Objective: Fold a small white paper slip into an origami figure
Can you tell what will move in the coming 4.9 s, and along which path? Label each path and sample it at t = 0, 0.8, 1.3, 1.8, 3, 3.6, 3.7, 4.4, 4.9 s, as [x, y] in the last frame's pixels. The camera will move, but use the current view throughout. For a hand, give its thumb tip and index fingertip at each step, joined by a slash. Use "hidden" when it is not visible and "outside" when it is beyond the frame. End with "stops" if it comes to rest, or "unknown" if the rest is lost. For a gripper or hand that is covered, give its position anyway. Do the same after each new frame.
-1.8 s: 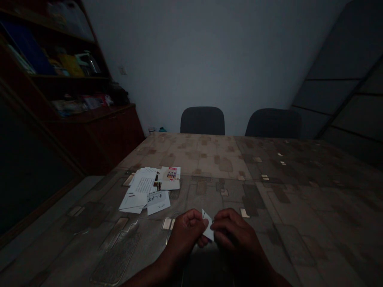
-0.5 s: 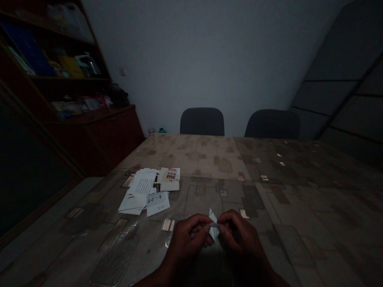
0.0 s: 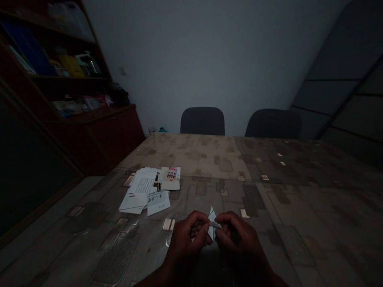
small folded white paper slip: [212, 225] [212, 226] [215, 227] [219, 227] [219, 230] [219, 231] [219, 232] [215, 234] [214, 232]
left hand: [211, 224]/[210, 228] [210, 232]/[214, 220] [210, 236]/[214, 223] [213, 240]/[217, 222] [217, 235]/[218, 225] [217, 243]/[221, 227] [218, 242]/[221, 230] [215, 244]/[216, 232] [209, 241]/[216, 231]
right hand: [220, 230]/[215, 225] [223, 232]/[217, 236] [222, 234]/[217, 227] [226, 235]/[218, 226] [226, 233]/[221, 232] [226, 234]/[219, 229] [224, 233]/[216, 230] [219, 237]/[214, 234] [219, 234]/[212, 228]

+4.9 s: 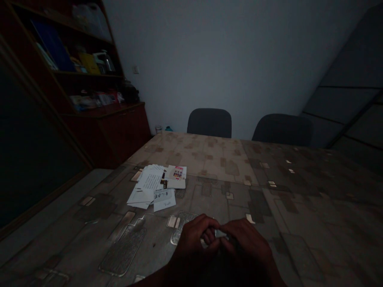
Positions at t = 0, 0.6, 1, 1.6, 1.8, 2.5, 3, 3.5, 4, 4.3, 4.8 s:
left hand: [214, 242]/[222, 233] [218, 243]/[225, 237] [217, 242]/[222, 239] [217, 234]/[219, 239] [218, 227]/[214, 232] [221, 231]/[215, 235] [222, 229]/[216, 236] [224, 235]/[217, 234] [223, 231]/[218, 233] [221, 225]/[216, 231] [220, 228]/[217, 233]
right hand: [225, 236]/[217, 230] [222, 240]/[217, 234] [223, 236]/[221, 241] [228, 228]/[223, 221] [232, 219]/[226, 223] [221, 235]/[222, 235] [222, 233]/[223, 234] [221, 232]/[221, 232] [223, 228]/[222, 231] [220, 237]/[221, 231] [222, 230]/[220, 233]

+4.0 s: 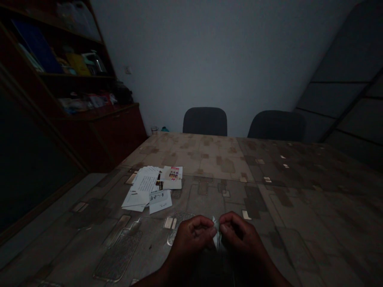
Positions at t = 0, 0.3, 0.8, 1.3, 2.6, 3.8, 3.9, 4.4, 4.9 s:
left hand: [219, 229]/[214, 232] [216, 223]/[213, 230] [216, 226]/[213, 232] [215, 228]/[213, 235] [217, 233]/[214, 240] [213, 229]/[208, 220] [214, 229]/[208, 221] [217, 231]/[211, 237] [219, 235]/[211, 240]
right hand: [219, 226]/[219, 229] [216, 236]/[217, 229] [218, 229]/[217, 232] [217, 230]/[217, 234] [219, 230]/[217, 233] [212, 232]/[215, 234] [213, 230]/[216, 232] [216, 229]/[217, 231] [219, 223]/[219, 231]

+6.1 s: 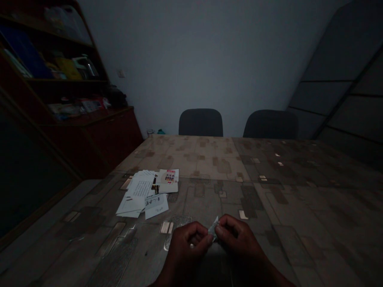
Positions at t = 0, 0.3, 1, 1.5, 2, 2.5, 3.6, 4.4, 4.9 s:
small folded white paper slip: [213, 230] [214, 229] [218, 231] [219, 231] [214, 224] [211, 228] [214, 234] [212, 239] [209, 234]
left hand: [211, 235]/[209, 243] [213, 237]/[211, 243] [219, 243]/[212, 248] [221, 239]/[214, 243] [216, 236]/[210, 242] [212, 223]/[207, 230] [211, 228]/[207, 231] [208, 220]/[206, 238] [209, 221]/[206, 231]
right hand: [216, 226]/[220, 236] [215, 226]/[217, 232] [221, 215]/[217, 223] [221, 216]/[216, 224] [215, 226]/[219, 232] [215, 232]/[214, 234] [218, 228]/[216, 236] [213, 234]/[214, 239] [211, 234]/[215, 241]

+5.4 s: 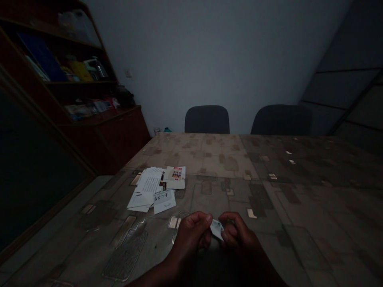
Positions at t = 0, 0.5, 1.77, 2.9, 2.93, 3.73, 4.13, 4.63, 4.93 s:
small folded white paper slip: [217, 229] [218, 237] [214, 232] [214, 231] [214, 231] [216, 233] [212, 230] [225, 218] [225, 220]
left hand: [213, 213]/[211, 229] [215, 223]/[215, 221] [176, 264]/[189, 241] [209, 244]/[213, 250] [209, 244]/[214, 250] [199, 247]/[213, 240] [201, 239]/[208, 231] [228, 219]/[229, 220] [227, 222]/[229, 221]
right hand: [221, 229]/[219, 226] [228, 230]/[224, 237] [222, 237]/[222, 246] [223, 240]/[218, 242] [223, 241]/[220, 245] [233, 242]/[224, 244] [218, 233]/[218, 233] [227, 215]/[229, 220] [229, 217]/[230, 219]

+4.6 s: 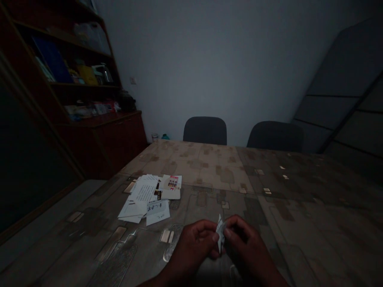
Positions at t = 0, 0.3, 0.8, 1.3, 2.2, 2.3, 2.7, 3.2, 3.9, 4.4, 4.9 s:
small folded white paper slip: [220, 232] [220, 234] [218, 232] [218, 232] [209, 232] [211, 233] [212, 234] [213, 240] [220, 238] [218, 241] [216, 238]
left hand: [223, 233]/[223, 235] [222, 237]/[223, 236] [217, 241]/[220, 236] [216, 239]/[221, 236] [204, 218]/[203, 229] [205, 219]/[204, 228] [210, 223]/[207, 232] [214, 225]/[207, 233] [218, 233]/[213, 234] [216, 230]/[211, 233] [216, 231]/[211, 230]
right hand: [222, 229]/[223, 235] [224, 231]/[225, 233] [221, 240]/[221, 235] [224, 236]/[223, 236] [220, 236]/[221, 241] [221, 230]/[219, 239] [214, 241]/[217, 249] [215, 232]/[216, 232] [218, 233]/[219, 236] [220, 239]/[215, 237] [221, 237]/[216, 240]

